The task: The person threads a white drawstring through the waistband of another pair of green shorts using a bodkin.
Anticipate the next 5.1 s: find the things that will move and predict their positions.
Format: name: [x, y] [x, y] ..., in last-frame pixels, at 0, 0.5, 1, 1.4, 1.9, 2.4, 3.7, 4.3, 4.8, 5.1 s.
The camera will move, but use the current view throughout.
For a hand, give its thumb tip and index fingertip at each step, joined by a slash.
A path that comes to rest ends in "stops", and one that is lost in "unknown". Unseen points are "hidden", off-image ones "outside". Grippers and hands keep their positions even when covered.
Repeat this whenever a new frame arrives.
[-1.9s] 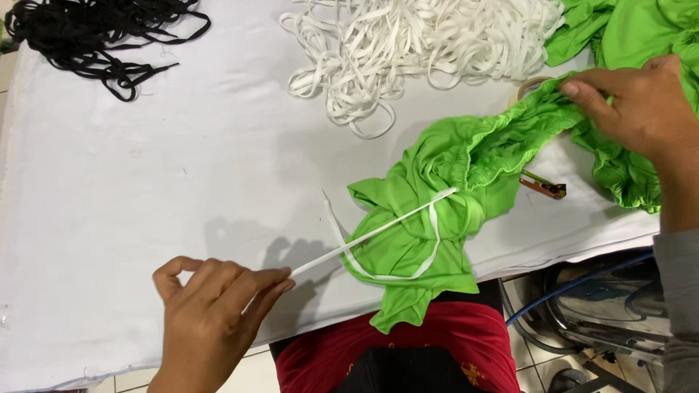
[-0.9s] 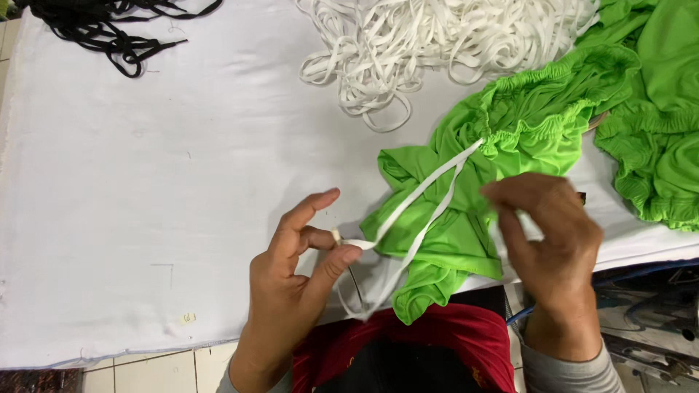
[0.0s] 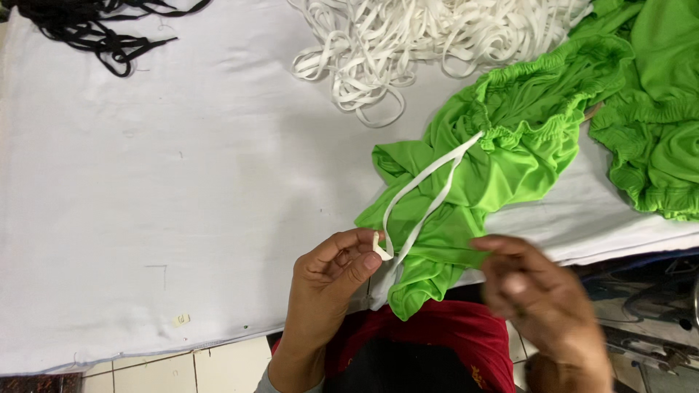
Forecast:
white drawstring: [421, 179] [424, 178] [427, 176] [431, 175] [431, 176] [429, 175] [433, 172] stops
metal wire bodkin: [370, 282] [379, 280] [379, 275] [385, 269] [384, 275] [379, 254] [369, 237] stops
orange and green thread snips: [576, 240] [399, 263] [408, 270] [412, 268] [416, 274] [426, 253] [394, 259] [392, 261] [399, 263] [401, 264]
small piece of masking tape: [376, 239] [375, 230] [380, 232] [389, 231] [387, 234] [384, 235] [369, 221] stops
left hand: [379, 263]/[378, 240] [378, 258]/[380, 232] [382, 259]/[383, 245] [386, 257]/[389, 247] [385, 259]/[388, 250] [375, 263]/[381, 255] [367, 253]/[370, 244] [361, 258]/[363, 245] stops
right hand: [513, 285]/[485, 247] [404, 267]/[384, 248] [410, 259]/[394, 252] [410, 259]/[400, 257] [415, 265]/[399, 257] [416, 258]/[411, 246] [394, 247]/[384, 241] [388, 244]/[377, 241] [395, 249]/[374, 239] [398, 250]/[374, 240]

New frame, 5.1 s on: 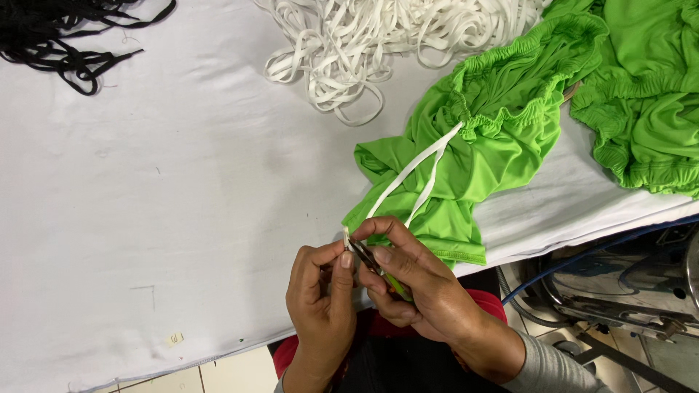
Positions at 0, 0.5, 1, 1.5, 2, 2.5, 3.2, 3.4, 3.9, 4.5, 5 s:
white drawstring: [407, 170] [407, 172] [406, 171] [411, 175] [413, 174] [412, 175] [417, 170] [416, 172] [419, 172] [422, 166] [415, 208]
metal wire bodkin: [347, 247] [349, 252] [342, 256] [341, 253] [342, 248] [333, 269] [335, 231] [339, 260] [347, 213] [341, 212] [278, 207]
orange and green thread snips: [380, 271] [372, 265] [379, 258] [385, 251] [391, 239] [376, 251] [373, 245] [370, 250] [378, 218] [376, 220] [435, 187]
small piece of masking tape: [346, 233] [348, 236] [346, 242] [344, 237] [347, 229] [338, 222] [336, 207] [340, 208] [349, 198] [345, 199] [288, 188]
left hand: [344, 265]/[346, 252] [345, 268]/[347, 252] [334, 273]/[335, 257] [335, 272]/[341, 258] [337, 257]/[354, 255] [338, 242]/[343, 243] [336, 225]/[337, 232] [340, 229]/[344, 226] [346, 215]/[349, 214] [337, 214]/[340, 212] [282, 209]/[285, 209]
right hand: [378, 255]/[354, 247] [374, 252]/[363, 237] [391, 244]/[393, 233] [347, 265]/[352, 254] [360, 244]/[358, 239] [361, 247]/[351, 238] [359, 221]/[349, 213] [361, 220]/[355, 212] [366, 207]/[363, 212] [356, 213]/[352, 208] [406, 200]/[399, 205]

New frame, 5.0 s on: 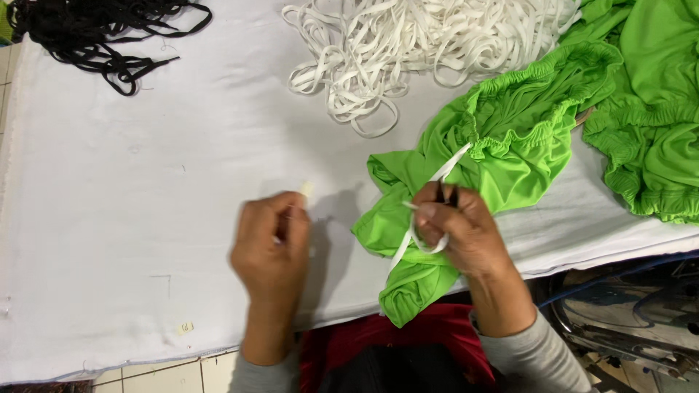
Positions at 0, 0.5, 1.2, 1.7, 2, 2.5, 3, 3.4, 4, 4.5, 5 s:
white drawstring: [426, 218] [426, 217] [376, 194] [339, 211] [304, 227] [368, 198] [415, 211] [414, 214] [421, 217] [390, 234] [401, 229]
metal wire bodkin: [297, 207] [169, 207] stops
orange and green thread snips: [447, 199] [494, 184] [535, 153] [282, 147] [312, 143] stops
small piece of masking tape: [307, 190] [201, 173] stops
left hand: [302, 209]/[304, 209] [248, 216]/[228, 193] [270, 271]/[273, 261] [184, 296]/[182, 283] [241, 259]/[222, 259] [264, 254]/[255, 253] [436, 303]/[411, 223] [440, 279]/[410, 193] [399, 259]/[446, 264] [390, 256]/[373, 258] [394, 232]/[399, 229]
right hand: [419, 209]/[411, 214] [450, 191]/[455, 183] [464, 169]/[468, 167] [267, 168]/[266, 151] [309, 212]/[299, 204] [272, 374]/[268, 372] [442, 291]/[437, 254] [433, 290]/[427, 269] [445, 282]/[435, 271] [429, 256]/[425, 255] [407, 225]/[405, 221]

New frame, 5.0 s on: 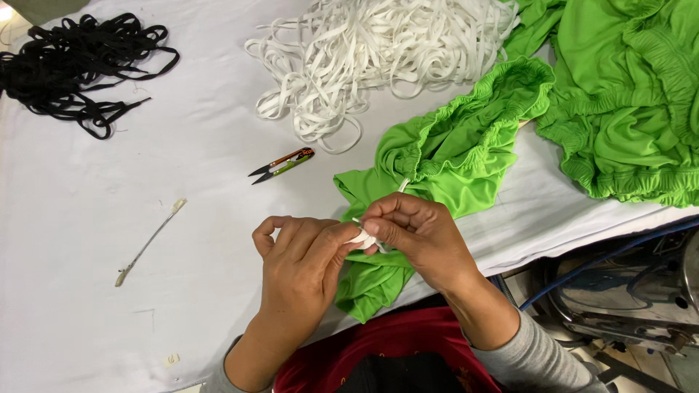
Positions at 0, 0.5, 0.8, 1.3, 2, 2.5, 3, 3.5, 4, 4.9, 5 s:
white drawstring: [364, 237] [366, 231] [386, 231] [398, 226] [380, 250] [317, 237] [318, 216] [327, 199] [347, 178] [332, 213] [323, 227]
left hand: [350, 241]/[356, 238] [364, 237]/[360, 216] [376, 243]/[359, 218] [389, 246]/[367, 232] [356, 256]/[346, 228] [306, 262]/[305, 240] [300, 231]/[304, 210] [306, 209]/[312, 195] [320, 162]/[330, 150] [326, 233]/[356, 231] [310, 227]/[335, 230]
right hand: [367, 233]/[367, 229] [380, 246]/[379, 233] [405, 238]/[395, 222] [415, 227]/[407, 217] [400, 261]/[396, 255] [403, 276]/[397, 254] [343, 270]/[334, 274] [363, 289]/[368, 293] [343, 263]/[349, 223] [362, 271]/[360, 275] [368, 280]/[365, 283]

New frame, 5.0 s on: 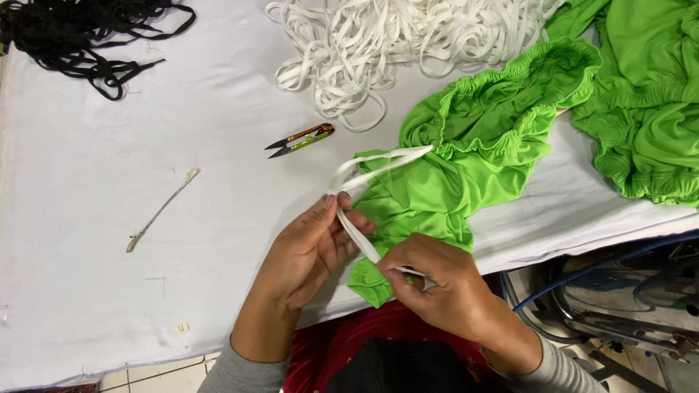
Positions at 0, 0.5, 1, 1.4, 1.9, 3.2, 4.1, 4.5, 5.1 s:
green shorts: [459, 164] [459, 164] [459, 164] [459, 164] [459, 164] [459, 164] [427, 126] [265, 156] [114, 216]
white drawstring: [347, 207] [398, 161] [393, 203] [372, 190] [379, 200] [426, 228] [426, 228] [252, 144] [152, 124]
left hand: [333, 207]/[357, 212] [341, 231]/[360, 224] [367, 206]/[379, 206] [374, 197]/[372, 196] [373, 208]/[357, 181] [353, 224]/[345, 170] [224, 102]/[174, 89] [175, 133]/[63, 70] unknown
right hand: [392, 266]/[388, 268] [384, 224]/[384, 236] [382, 194]/[378, 149] [383, 199]/[381, 174] [394, 211]/[392, 184] [551, 136]/[531, 113] outside outside [204, 180]/[187, 176]

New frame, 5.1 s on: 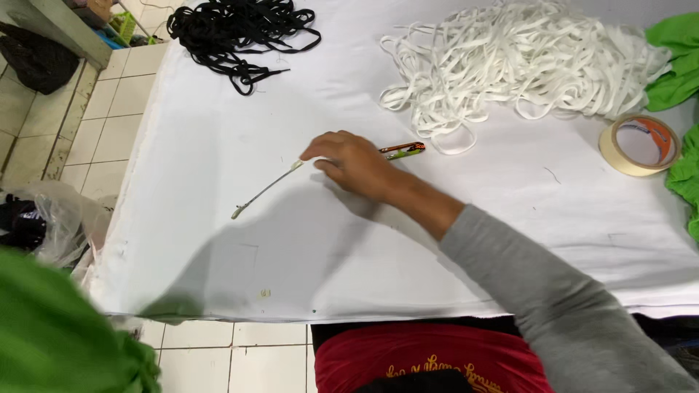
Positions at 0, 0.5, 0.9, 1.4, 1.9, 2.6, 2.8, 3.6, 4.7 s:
green shorts: [260, 183] [197, 193] stops
white drawstring: [298, 116] [251, 107] stops
metal wire bodkin: [268, 189] [311, 161] [385, 206] [455, 249] [434, 270] [413, 265] [413, 265] [407, 262] [455, 116]
small piece of masking tape: [297, 164] [349, 178] [401, 193] [475, 217] [498, 258] hidden hidden hidden hidden
right hand: [317, 169]/[305, 164] [327, 158]/[323, 157] [414, 195]/[407, 185] [497, 226]/[491, 215] [512, 261]/[505, 252] [459, 332]/[453, 327] [459, 343]/[455, 341] [523, 287]/[507, 280] [523, 92]/[524, 92]

